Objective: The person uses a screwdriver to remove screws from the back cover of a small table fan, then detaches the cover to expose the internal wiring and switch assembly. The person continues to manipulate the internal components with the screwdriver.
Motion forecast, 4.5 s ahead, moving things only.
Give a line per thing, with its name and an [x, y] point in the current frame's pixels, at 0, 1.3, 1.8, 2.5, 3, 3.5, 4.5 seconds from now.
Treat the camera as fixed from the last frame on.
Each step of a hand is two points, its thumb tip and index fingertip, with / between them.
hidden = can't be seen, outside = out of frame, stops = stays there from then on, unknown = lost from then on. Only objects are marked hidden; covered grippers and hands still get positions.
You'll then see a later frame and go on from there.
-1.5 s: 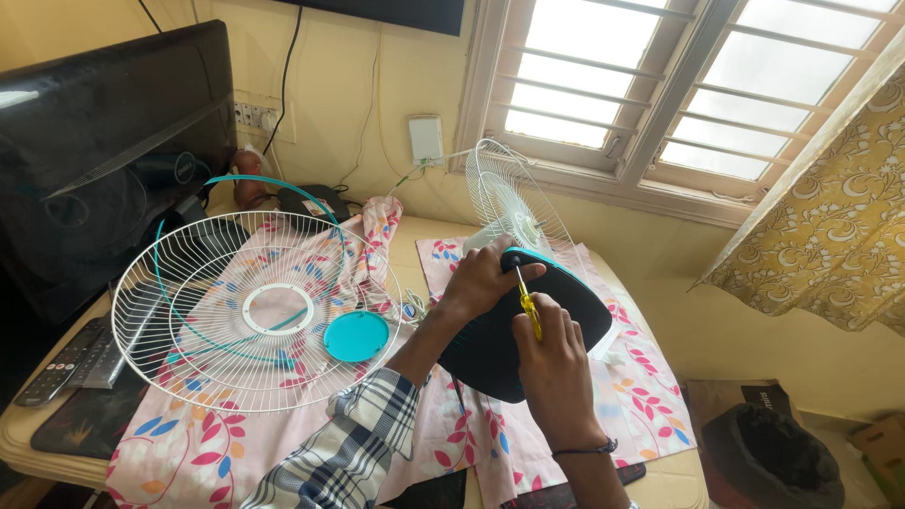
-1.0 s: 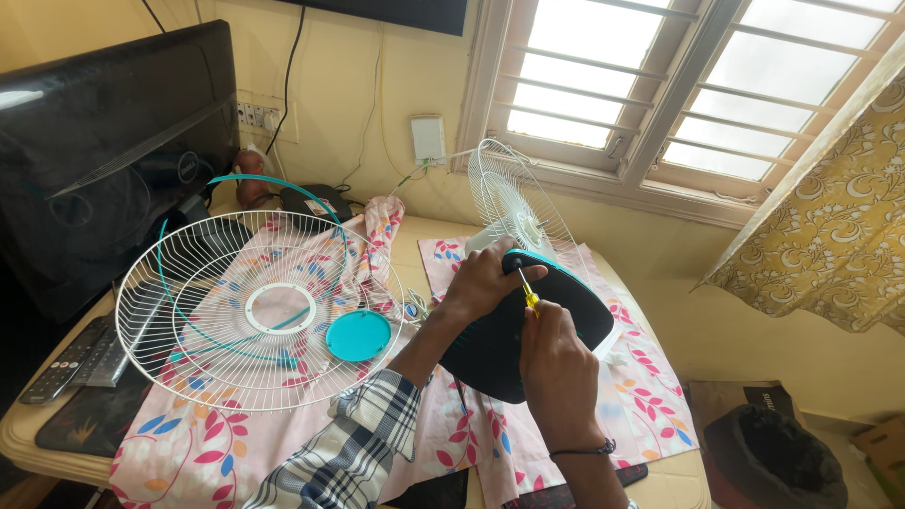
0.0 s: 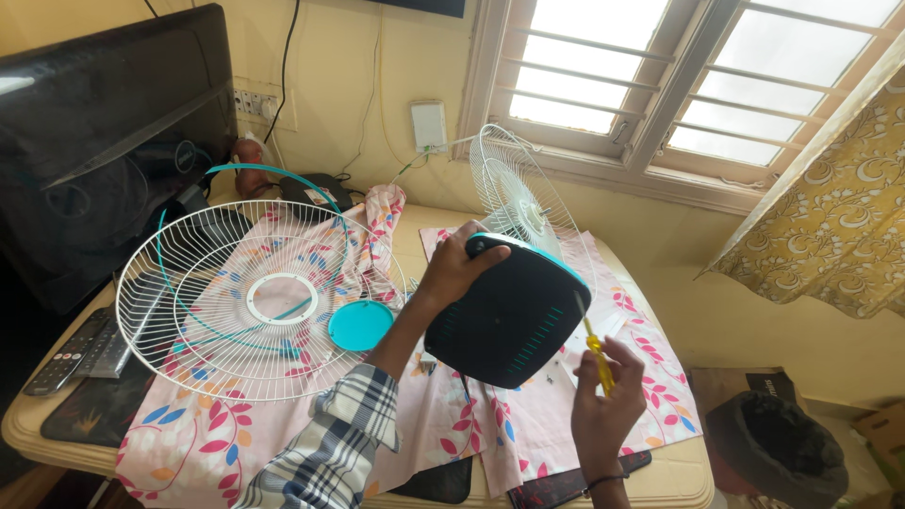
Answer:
yellow-handled screwdriver: [595, 349] hidden [575, 366] [569, 331] [556, 299] [555, 278] [555, 282]
table fan with black and teal base: [513, 293] [504, 307] [505, 307] [521, 309] [525, 285] [533, 281] [534, 283]
small black rubber foot with screw: [478, 247] [462, 282] [474, 282] [493, 282] [510, 244] [520, 235] [522, 238]
left hand: [508, 251]/[487, 247] [492, 290]/[474, 266] [498, 300]/[480, 246] [518, 301]/[513, 259] [536, 253]/[528, 233] [545, 244]/[536, 227] [548, 250]/[536, 230]
right hand: [589, 354]/[607, 343] [537, 379]/[543, 368] [571, 372]/[579, 372] [593, 349]/[592, 340] [565, 315]/[578, 304] [561, 297]/[577, 282] [558, 298]/[575, 286]

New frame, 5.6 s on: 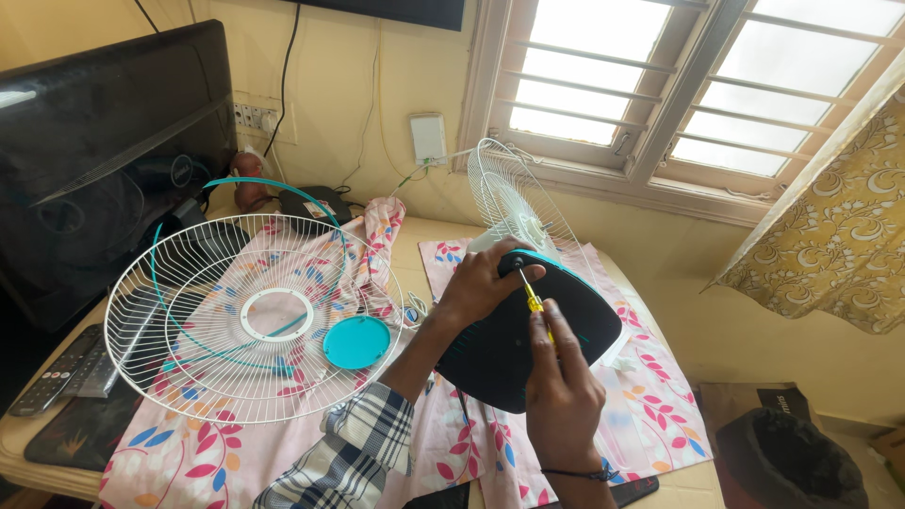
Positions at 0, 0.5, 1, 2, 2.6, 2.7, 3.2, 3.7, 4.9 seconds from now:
yellow-handled screwdriver: [534, 304] [531, 311] [539, 309] [541, 318] [536, 319] [538, 319] [539, 319] [537, 326] [547, 326]
left hand: [542, 272]/[530, 254] [544, 274]/[532, 255] [545, 279]/[531, 258] [544, 284]/[531, 260] stops
right hand: [545, 349]/[537, 315] [524, 343]/[523, 314] [538, 329]/[549, 325] [534, 329]/[554, 316] [537, 352]/[529, 329] [524, 340]/[529, 336] [537, 331]/[550, 329] [529, 342]/[550, 325] [546, 336]/[564, 336]

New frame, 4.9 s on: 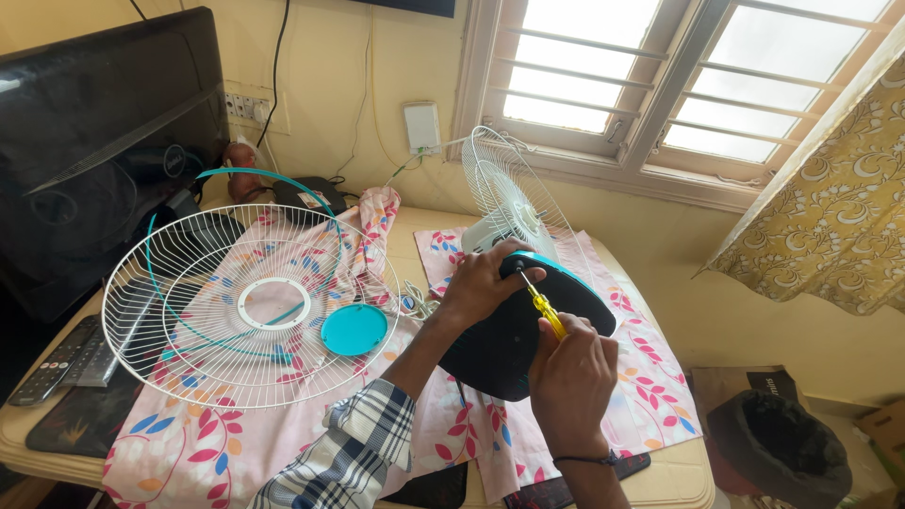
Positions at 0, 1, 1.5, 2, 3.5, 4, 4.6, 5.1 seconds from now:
yellow-handled screwdriver: [544, 308] [537, 306] [540, 306] [604, 357] hidden [534, 399] stops
table fan with black and teal base: [530, 305] [529, 305] [530, 307] [519, 302] [494, 316] stops
small black rubber foot with screw: [516, 263] [515, 263] [514, 262] [491, 258] [461, 295] hidden hidden hidden
left hand: [543, 274]/[528, 250] [542, 273]/[528, 250] [543, 273]/[526, 208] [519, 264]/[507, 206] [488, 301]/[482, 260] [467, 302]/[478, 259] [480, 303]/[472, 256] [474, 303]/[468, 254]
right hand: [544, 318]/[561, 317] [535, 336]/[541, 319] [541, 332]/[549, 318] [606, 375]/[617, 360] [500, 337]/[503, 324] [461, 308]/[465, 291] stops

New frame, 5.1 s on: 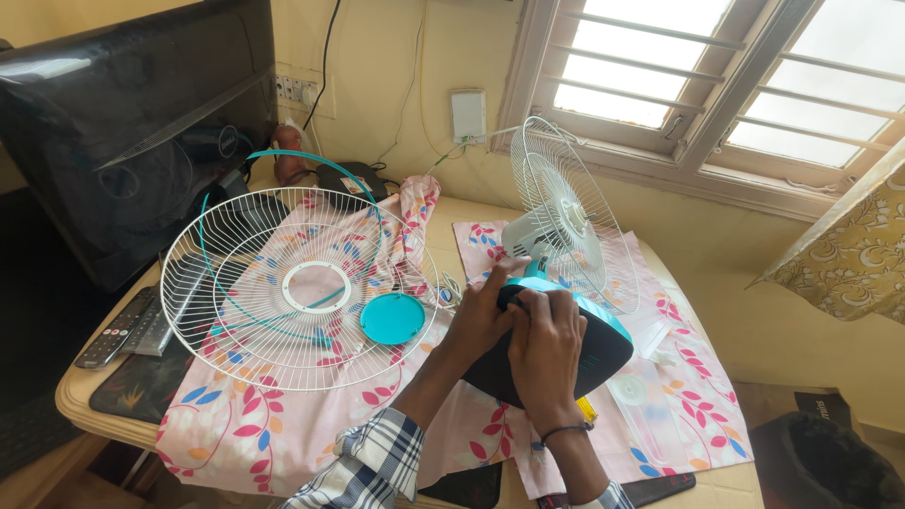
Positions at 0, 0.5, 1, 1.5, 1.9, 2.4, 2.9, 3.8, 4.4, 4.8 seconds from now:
small black rubber foot with screw: hidden [538, 330] [545, 344] [544, 346] [540, 345] [534, 340] [516, 333] [465, 346] [421, 381] [420, 380]
left hand: [526, 305]/[523, 255] [537, 310]/[515, 257] [500, 316]/[473, 280] [535, 352]/[544, 333] [529, 342]/[541, 336] [525, 338]/[534, 334] [510, 336]/[510, 336] [434, 364]/[433, 363] [409, 388]/[409, 372] [406, 390]/[405, 373]
right hand: [516, 307]/[521, 294] [534, 337]/[543, 329] [541, 352]/[549, 348] [542, 354]/[547, 348] [539, 355]/[543, 347] [538, 346]/[536, 338] [521, 345]/[519, 329] [471, 354]/[467, 344] [426, 384]/[427, 377] [426, 380]/[423, 376]

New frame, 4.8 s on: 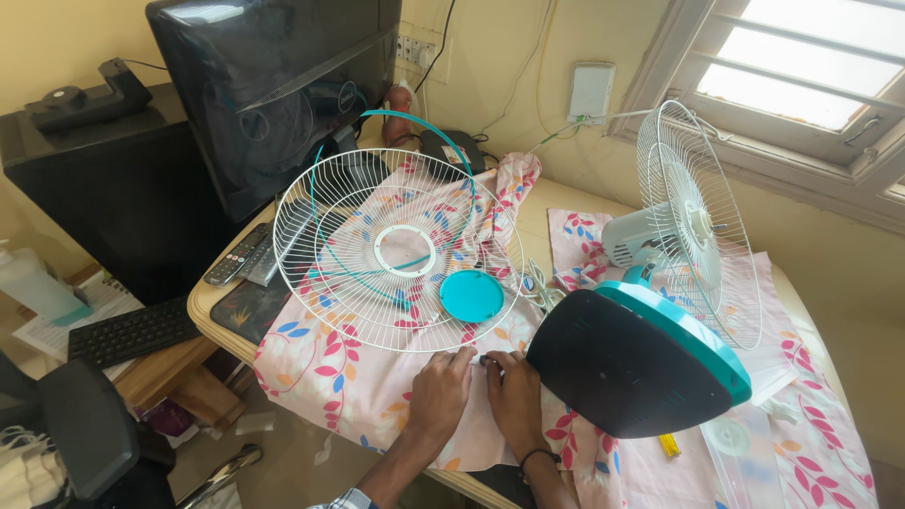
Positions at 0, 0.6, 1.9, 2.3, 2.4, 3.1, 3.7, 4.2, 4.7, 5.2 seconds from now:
yellow-handled screwdriver: [667, 444] [667, 444] hidden [675, 436] [674, 435] [739, 452] [622, 425] [604, 423] stops
table fan with black and teal base: [649, 331] [649, 331] [660, 343] [685, 332] [692, 313] [710, 316] [699, 309] [709, 313] stops
left hand: [470, 367]/[470, 350] [486, 365]/[485, 342] [572, 325]/[585, 309] [587, 293]/[597, 292] [587, 276]/[607, 281] [614, 300]/[623, 299] [615, 284]/[620, 285] [616, 284]/[632, 286] stops
right hand: [490, 362]/[488, 357] [489, 363]/[485, 353] [638, 427]/[631, 414] [675, 440]/[685, 430] [662, 436]/[680, 420] [718, 454]/[732, 446] [612, 440]/[630, 425] [594, 423]/[610, 407] [594, 419]/[607, 406] [584, 406]/[602, 398]

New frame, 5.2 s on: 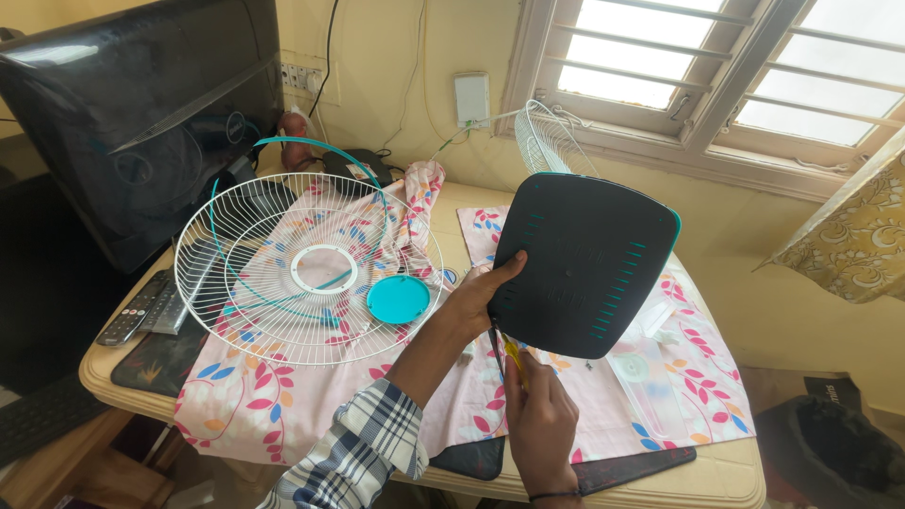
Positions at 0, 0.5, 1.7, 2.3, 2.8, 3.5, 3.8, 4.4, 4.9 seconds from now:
left hand: [519, 255]/[531, 258] [519, 255]/[532, 260] [529, 283]/[540, 271] [523, 270]/[532, 260] stops
right hand: [509, 366]/[522, 355] [510, 393]/[501, 363] [512, 369]/[532, 372] [517, 388]/[512, 369] [510, 375]/[520, 358] [517, 374]/[522, 359] [520, 370]/[539, 369] [514, 365]/[523, 351] [500, 361]/[519, 349]

